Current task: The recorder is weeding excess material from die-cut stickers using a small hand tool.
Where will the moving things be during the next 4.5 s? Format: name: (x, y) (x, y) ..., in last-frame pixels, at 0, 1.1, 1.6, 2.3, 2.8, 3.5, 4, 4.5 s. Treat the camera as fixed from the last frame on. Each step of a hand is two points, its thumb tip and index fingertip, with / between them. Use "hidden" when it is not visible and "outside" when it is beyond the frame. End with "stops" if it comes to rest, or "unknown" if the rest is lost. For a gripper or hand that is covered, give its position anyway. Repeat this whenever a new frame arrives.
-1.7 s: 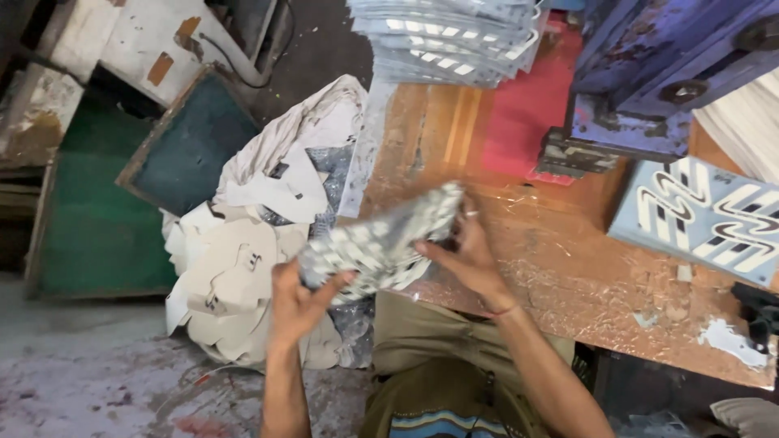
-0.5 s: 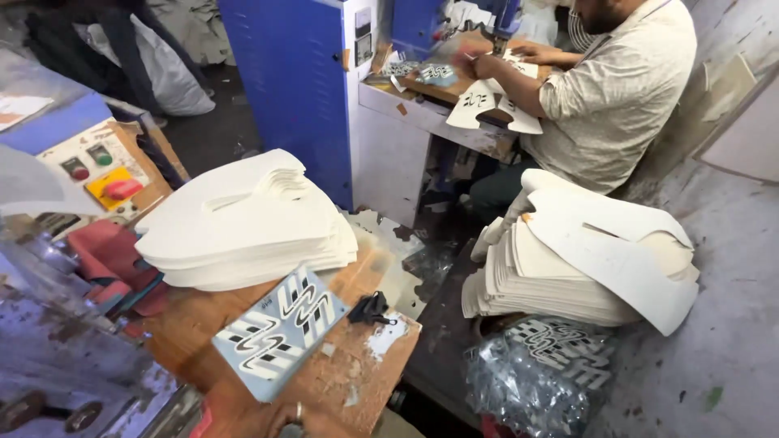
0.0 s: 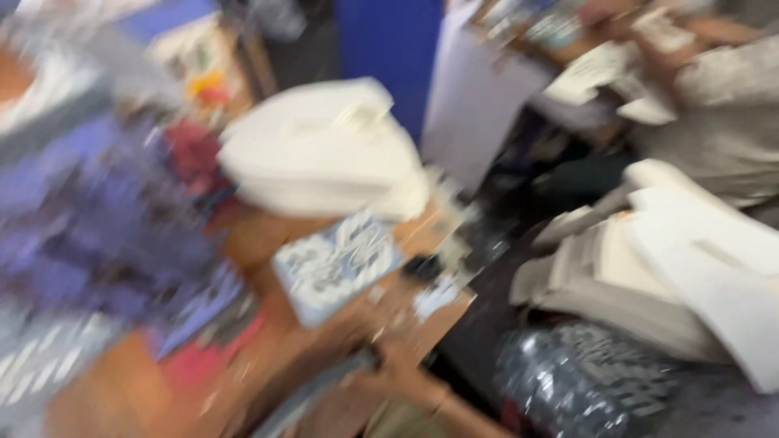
stack of blue printed sticker sheets: (310, 394) (336, 250) (328, 237) (308, 266) stops
stack of blue printed sticker sheets: hidden hidden hidden outside outside outside (204, 422) (276, 389)
left hand: (325, 431)/(313, 417) (339, 300)/(300, 253) (303, 292)/(299, 225) outside outside outside outside outside/(218, 429)
right hand: (345, 383)/(349, 349) (373, 242)/(389, 223) (355, 238)/(380, 232) (375, 309)/(369, 281) (346, 332)/(346, 308) (371, 299)/(373, 278) (283, 363)/(248, 390) (322, 382)/(300, 344)

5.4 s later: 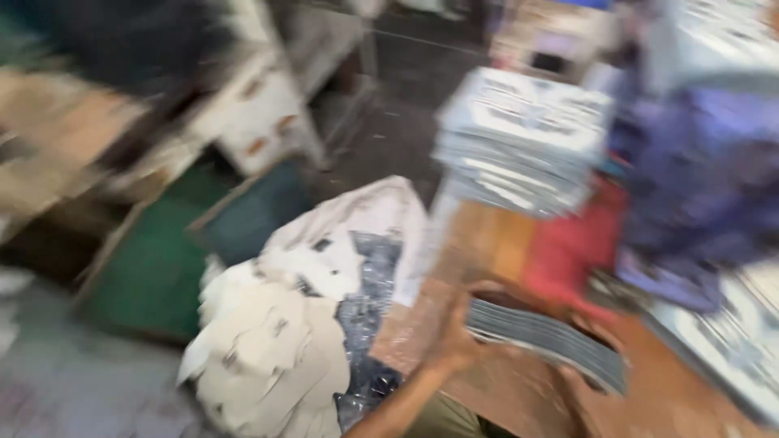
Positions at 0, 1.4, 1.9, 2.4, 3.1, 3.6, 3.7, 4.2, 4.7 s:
stack of blue printed sticker sheets: (545, 339) (525, 312) (528, 311) (587, 391) (589, 405) (582, 404) (581, 403) (607, 416) (596, 423)
left hand: (517, 353)/(492, 289) (509, 329)/(501, 301) (509, 329)/(501, 301) (560, 375)/(547, 326) (573, 377)/(558, 361) (565, 378)/(548, 362) (564, 376)/(546, 359) (560, 394)/(546, 318) (599, 397)/(602, 361)

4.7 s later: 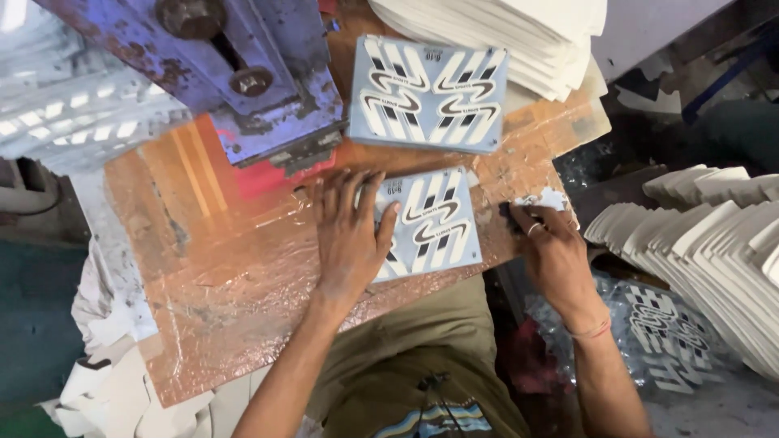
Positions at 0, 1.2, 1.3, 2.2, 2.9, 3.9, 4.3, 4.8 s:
small black cloth: (514, 217) (402, 216) (414, 266) (517, 264) (434, 274) (506, 261) (461, 223) (405, 203)
clear film with striped stickers: hidden hidden hidden (308, 277) (215, 264) (215, 264) hidden hidden
clear film with striped stickers: hidden hidden hidden hidden hidden (329, 272) (203, 280) (203, 280)
left hand: (397, 203)/(377, 172) (388, 198)/(381, 174) (386, 198)/(381, 177) (249, 249)/(256, 233) (389, 184)/(382, 169) (268, 239)/(287, 227) (394, 192)/(372, 150) (386, 190)/(388, 175)
right hand: (522, 239)/(512, 208) (405, 230)/(402, 216) (415, 282)/(402, 273) (516, 270)/(519, 255) (438, 286)/(430, 271) (501, 269)/(506, 248) (448, 230)/(457, 216) (402, 208)/(409, 204)

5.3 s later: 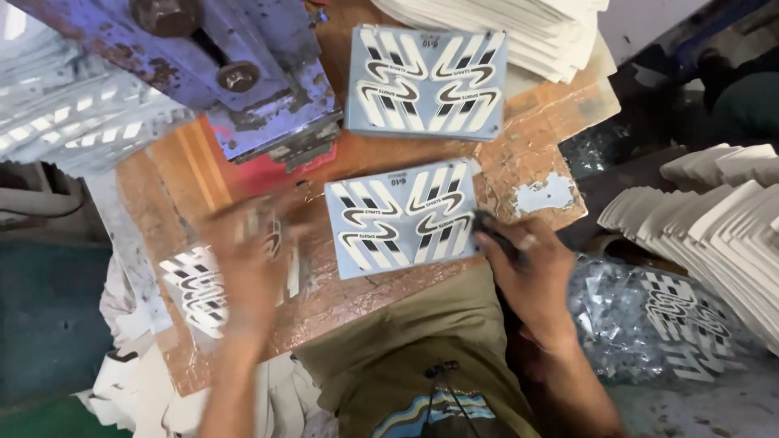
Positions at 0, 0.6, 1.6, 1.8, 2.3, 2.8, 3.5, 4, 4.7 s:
stack of blue printed sticker sheets: (403, 218) (396, 232) (402, 219) (404, 217) (395, 218) (398, 225) (400, 216) (395, 226) (404, 218)
small black cloth: (493, 231) (410, 209) (437, 184) (426, 264) (464, 217) (419, 218) (466, 241) (426, 288) (442, 274)
clear film with striped stickers: (250, 262) (224, 285) hidden hidden hidden hidden hidden hidden hidden
left hand: (300, 233)/(285, 198) (391, 202)/(385, 188) (398, 194)/(394, 173) (394, 192)/(389, 184) (387, 211)/(361, 163) (389, 194)/(388, 181) (400, 196)/(384, 164) (379, 202)/(377, 194) (397, 200)/(384, 165)
right hand: (481, 236)/(491, 219) (414, 213)/(411, 198) (431, 204)/(439, 203) (412, 272)/(405, 258) (456, 223)/(465, 211) (415, 228)/(421, 224) (455, 248)/(459, 232) (411, 299)/(406, 285) (435, 282)/(428, 266)

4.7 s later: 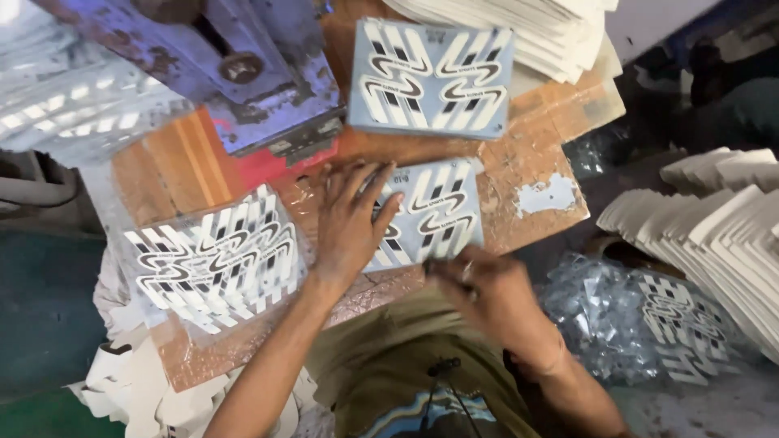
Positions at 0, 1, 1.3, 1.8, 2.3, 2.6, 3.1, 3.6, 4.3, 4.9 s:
small black cloth: (444, 273) (514, 272) (509, 262) (542, 267) (472, 222) (433, 215) (508, 250) (455, 262) (514, 248) (434, 271)
clear film with striped stickers: hidden (416, 213) (391, 233) (306, 292) (204, 266) (204, 266) (204, 266) hidden hidden hidden
clear film with striped stickers: hidden hidden hidden hidden hidden hidden (312, 262) (238, 227) (238, 227) hidden
clear film with striped stickers: hidden hidden hidden hidden hidden hidden hidden hidden (312, 238) (248, 238)
left hand: (399, 196)/(387, 162) (376, 175)/(389, 165) (319, 205)/(323, 191) (216, 272)/(225, 256) (397, 181)/(376, 144) (397, 191)/(392, 167) (274, 233)/(284, 220) (390, 178)/(378, 157) (261, 228)/(265, 218) (397, 194)/(383, 164)
right hand: (437, 280)/(430, 265) (508, 275)/(513, 260) (511, 266)/(516, 252) (538, 266)/(545, 253) (459, 230)/(467, 220) (437, 221)/(448, 224) (506, 255)/(510, 243) (444, 272)/(439, 259) (510, 253)/(512, 244) (422, 283)/(419, 271)

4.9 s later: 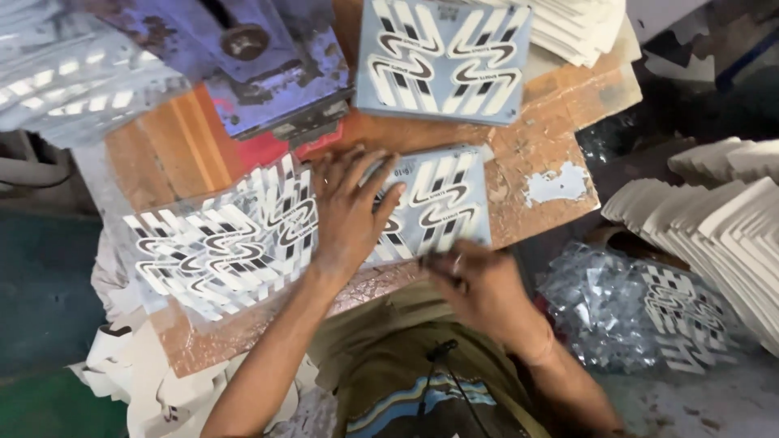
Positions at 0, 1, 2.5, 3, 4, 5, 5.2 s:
small black cloth: (438, 268) (520, 272) (483, 252) (466, 226) (501, 268) (510, 257) (509, 253)
clear film with striped stickers: hidden hidden (415, 215) (241, 230) stops
left hand: (402, 189)/(389, 157) (384, 170)/(404, 153) (369, 211)/(373, 199) (403, 177)/(385, 137) (386, 153)/(390, 147) (388, 168)/(389, 158) (376, 173)/(385, 161)
right hand: (426, 279)/(423, 267) (512, 278)/(516, 262) (488, 259)/(486, 245) (456, 236)/(464, 228) (493, 274)/(497, 265) (507, 262)/(513, 250) (505, 260)/(513, 247)

